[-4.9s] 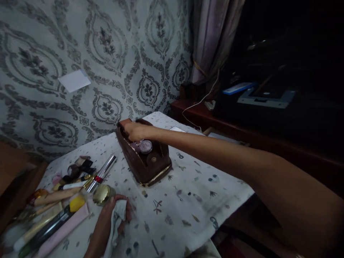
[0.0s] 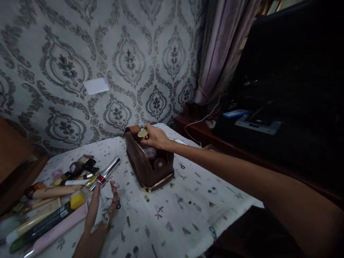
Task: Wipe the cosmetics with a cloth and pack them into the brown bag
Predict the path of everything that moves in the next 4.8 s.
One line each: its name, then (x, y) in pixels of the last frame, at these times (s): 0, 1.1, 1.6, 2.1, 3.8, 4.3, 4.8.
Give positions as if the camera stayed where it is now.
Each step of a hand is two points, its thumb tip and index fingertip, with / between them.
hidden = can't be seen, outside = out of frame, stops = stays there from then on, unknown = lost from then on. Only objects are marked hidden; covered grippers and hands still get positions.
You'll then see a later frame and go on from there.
gold-lidded jar: (144, 134) (146, 142) hidden hidden hidden hidden hidden
jar with dark blue lid: (142, 138) (142, 138) (142, 138) (142, 138) hidden (135, 143) (135, 143)
right hand: (142, 141)/(144, 129) (143, 146)/(145, 142) stops

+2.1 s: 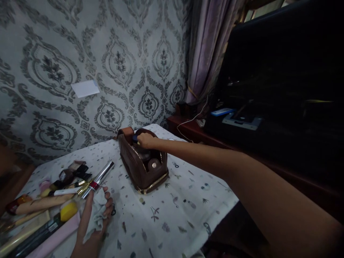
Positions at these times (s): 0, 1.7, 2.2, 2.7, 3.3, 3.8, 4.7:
jar with dark blue lid: (135, 138) hidden (129, 145) (129, 145) hidden hidden hidden

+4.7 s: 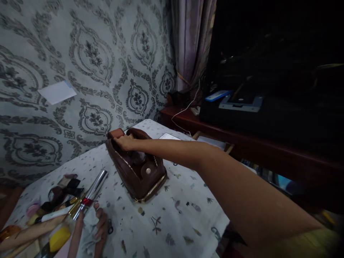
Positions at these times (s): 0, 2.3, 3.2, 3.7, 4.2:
glittery square compact: hidden hidden (128, 149) (119, 153) (120, 158)

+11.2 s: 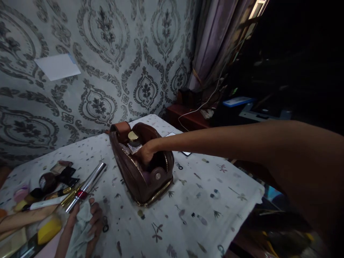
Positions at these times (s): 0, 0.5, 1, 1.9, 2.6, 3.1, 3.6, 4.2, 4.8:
pink round container: hidden hidden hidden (140, 148) (137, 153) hidden hidden (155, 166) hidden
jar with dark blue lid: hidden hidden (138, 160) (139, 160) (139, 160) (139, 160) hidden hidden (140, 150)
left hand: (82, 200)/(92, 193) (77, 203)/(87, 197) (83, 202)/(89, 197) (86, 206)/(88, 200) (85, 205)/(89, 202) (84, 202)/(87, 199) (85, 200)/(88, 199) (82, 200)/(92, 195) (87, 207)/(89, 200)
right hand: (146, 172)/(141, 168) (138, 165)/(136, 159) (149, 183)/(149, 173) (143, 151)/(137, 141) (138, 156)/(140, 149) unknown

